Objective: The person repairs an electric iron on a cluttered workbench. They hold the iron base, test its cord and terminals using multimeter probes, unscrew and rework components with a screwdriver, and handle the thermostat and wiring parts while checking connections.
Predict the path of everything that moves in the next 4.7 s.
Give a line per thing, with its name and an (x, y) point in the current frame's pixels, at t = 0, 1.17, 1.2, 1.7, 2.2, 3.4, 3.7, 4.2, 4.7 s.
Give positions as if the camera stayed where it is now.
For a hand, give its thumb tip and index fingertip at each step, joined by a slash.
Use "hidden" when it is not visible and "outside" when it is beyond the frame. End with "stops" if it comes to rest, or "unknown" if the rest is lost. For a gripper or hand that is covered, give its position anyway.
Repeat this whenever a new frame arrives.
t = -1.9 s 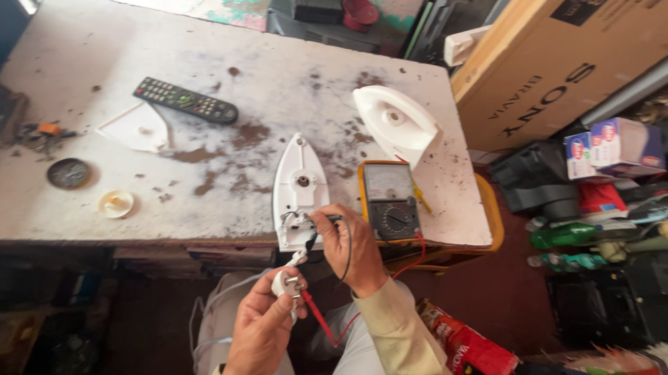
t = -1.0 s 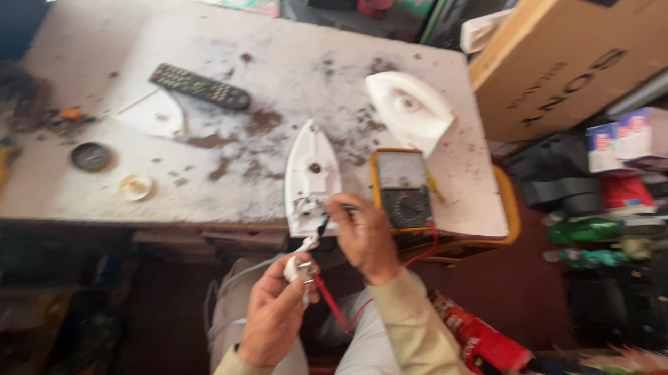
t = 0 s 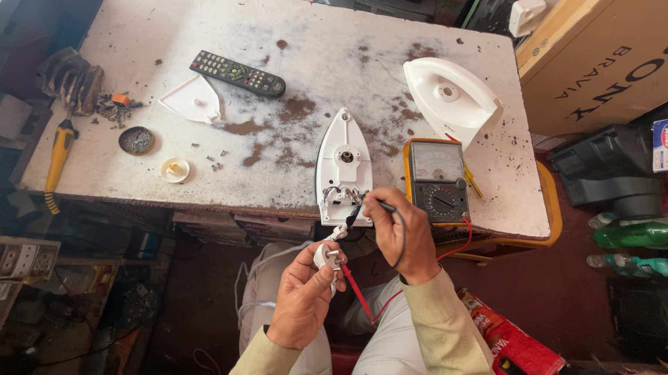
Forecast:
white power cord with plug: (328, 256) (327, 259) (328, 259) (325, 260) (323, 257) (323, 255) (320, 255) (338, 277) (333, 357)
red multimeter probe: (356, 290) (361, 287) (361, 287) (353, 300) (348, 297) (348, 296) (345, 295) (372, 302) hidden
black multimeter probe: (383, 205) (379, 297) (380, 297) (387, 238) (386, 193) (374, 192) (411, 200) (396, 312) hidden
left hand: (328, 267)/(335, 247) (333, 270)/(331, 246) (334, 270)/(332, 246) (334, 269)/(332, 247) (331, 266)/(330, 245) (331, 263)/(331, 244) (327, 264)/(327, 244) (352, 286)/(344, 265) (337, 371)/(335, 349)
right hand: (373, 200)/(372, 196) (364, 295)/(365, 284) (362, 297)/(363, 286) (390, 257)/(393, 238) (372, 188)/(375, 189) (361, 190)/(367, 190) (397, 197)/(389, 191) (370, 319)/(374, 310) (475, 312)/(457, 278)

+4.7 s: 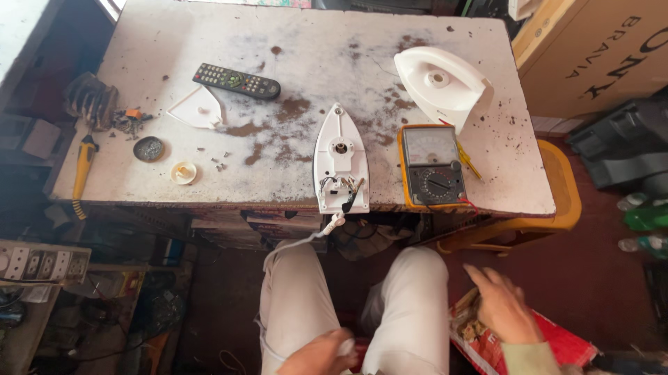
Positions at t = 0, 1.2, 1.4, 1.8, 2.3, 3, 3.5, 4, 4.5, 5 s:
white power cord with plug: (345, 346) (332, 218) (334, 210) (335, 164) (331, 156) (320, 153) stops
yellow screwdriver: (467, 159) (467, 159) (467, 159) (463, 153) (524, 158) (385, 158) (380, 156) (379, 157) (366, 155) (360, 157)
left hand: (350, 359)/(347, 339) (336, 224)/(322, 202) (333, 220)/(330, 199) (339, 176)/(346, 164) (336, 158)/(347, 152) (333, 158)/(328, 143) stops
right hand: (486, 296)/(467, 263) (473, 302)/(478, 303) (494, 222)/(497, 220) (463, 165)/(469, 152) (505, 166)/(509, 158) (378, 169)/(391, 136) (370, 167)/(387, 137) (368, 168)/(385, 138) (363, 162)/(369, 145) (371, 158)/(361, 140)

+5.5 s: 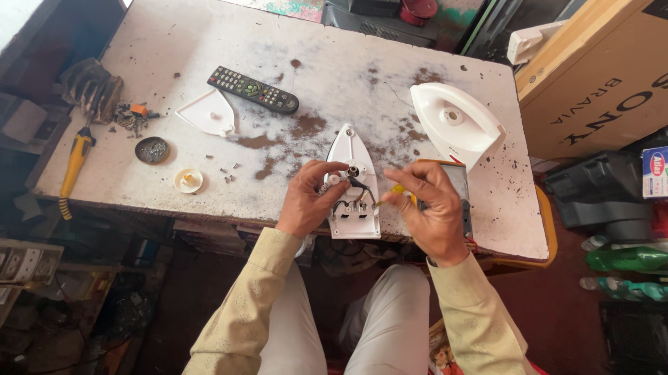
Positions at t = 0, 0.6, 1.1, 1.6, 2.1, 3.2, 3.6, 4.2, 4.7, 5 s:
white power cord with plug: (334, 179) (338, 183) (360, 197) hidden hidden hidden hidden hidden hidden hidden
left hand: (348, 186)/(346, 168) (347, 187)/(349, 176) (351, 197)/(372, 186) (368, 202)/(377, 192) (373, 199)/(371, 191) stops
right hand: (383, 197)/(388, 168) (390, 193)/(387, 165) (380, 196)/(385, 167) (392, 190)/(390, 166) (389, 196)/(389, 167) (395, 189)/(394, 162) (393, 189)/(389, 165) (382, 194)/(387, 163) (394, 186)/(392, 157) (395, 184)/(391, 158)

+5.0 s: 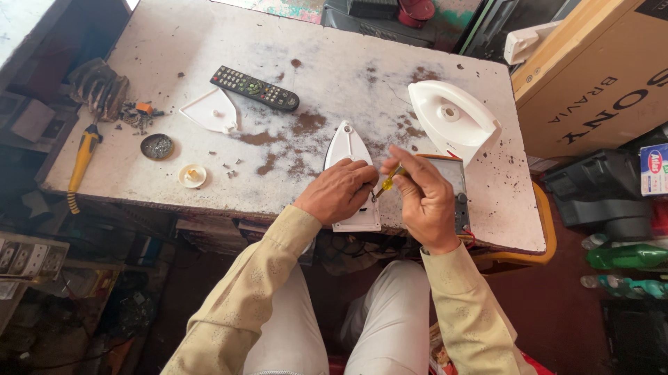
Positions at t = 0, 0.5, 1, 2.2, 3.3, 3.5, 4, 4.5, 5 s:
yellow screwdriver: (389, 181) (392, 179) (408, 173) (411, 198) stops
right hand: (393, 175)/(389, 150) (388, 180)/(391, 151) (415, 170)/(418, 142) (383, 193)/(389, 179) (392, 192)/(395, 182) stops

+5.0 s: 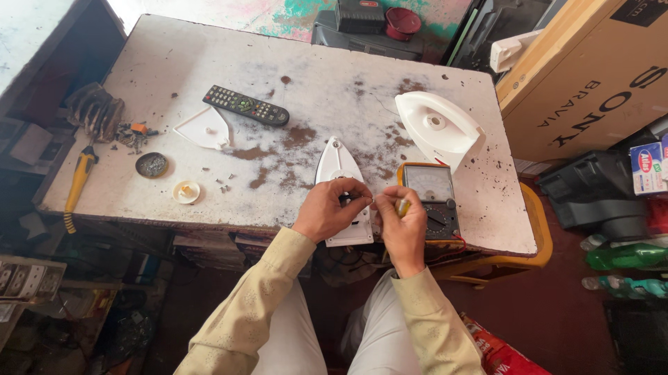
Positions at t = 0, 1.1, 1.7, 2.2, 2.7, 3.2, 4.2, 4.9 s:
yellow screwdriver: (403, 208) (396, 208) (399, 208) (400, 209) (405, 208) (403, 206) (407, 200) (378, 200)
left hand: (367, 200)/(367, 195) (355, 196)/(357, 193) (356, 193)/(358, 191) (357, 193)/(362, 190) (365, 198)/(368, 194) (362, 197)/(365, 195) (349, 201)/(355, 190) (340, 211)/(360, 210)
right hand: (381, 198)/(384, 194) (375, 202)/(372, 198) (379, 201)/(373, 199) (376, 201)/(374, 194) (380, 197)/(386, 185) (381, 201)/(385, 188) (388, 198)/(393, 177) (374, 195)/(381, 185)

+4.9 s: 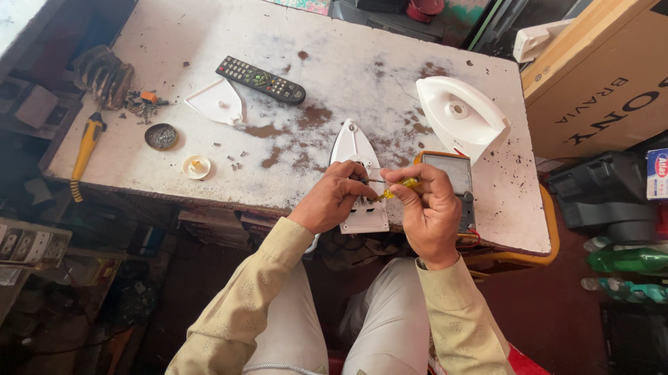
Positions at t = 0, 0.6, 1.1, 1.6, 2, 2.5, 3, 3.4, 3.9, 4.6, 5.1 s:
white power cord with plug: (358, 180) (354, 180) (312, 245) (311, 243) (311, 244) hidden hidden hidden hidden (312, 244) (313, 244)
yellow screwdriver: (399, 189) (392, 187) (385, 184) (390, 185) (380, 192) (387, 191) stops
left hand: (354, 197)/(375, 197) (355, 189)/(369, 164) (355, 195)/(372, 195) (353, 199)/(374, 197) (349, 199)/(373, 199) (374, 207)/(373, 203) (378, 209)/(373, 206) (377, 213)/(374, 205) (376, 210)/(377, 202) (349, 203)/(374, 199) (353, 211)/(371, 201)
right hand: (394, 183)/(403, 173) (378, 185)/(380, 163) (381, 180)/(381, 155) (379, 185)/(387, 166) (388, 185)/(379, 176) (397, 164)/(389, 165) (387, 183)/(390, 160) (390, 179)/(385, 165) (391, 175)/(389, 154) (396, 182)/(389, 160) (391, 188)/(381, 163)

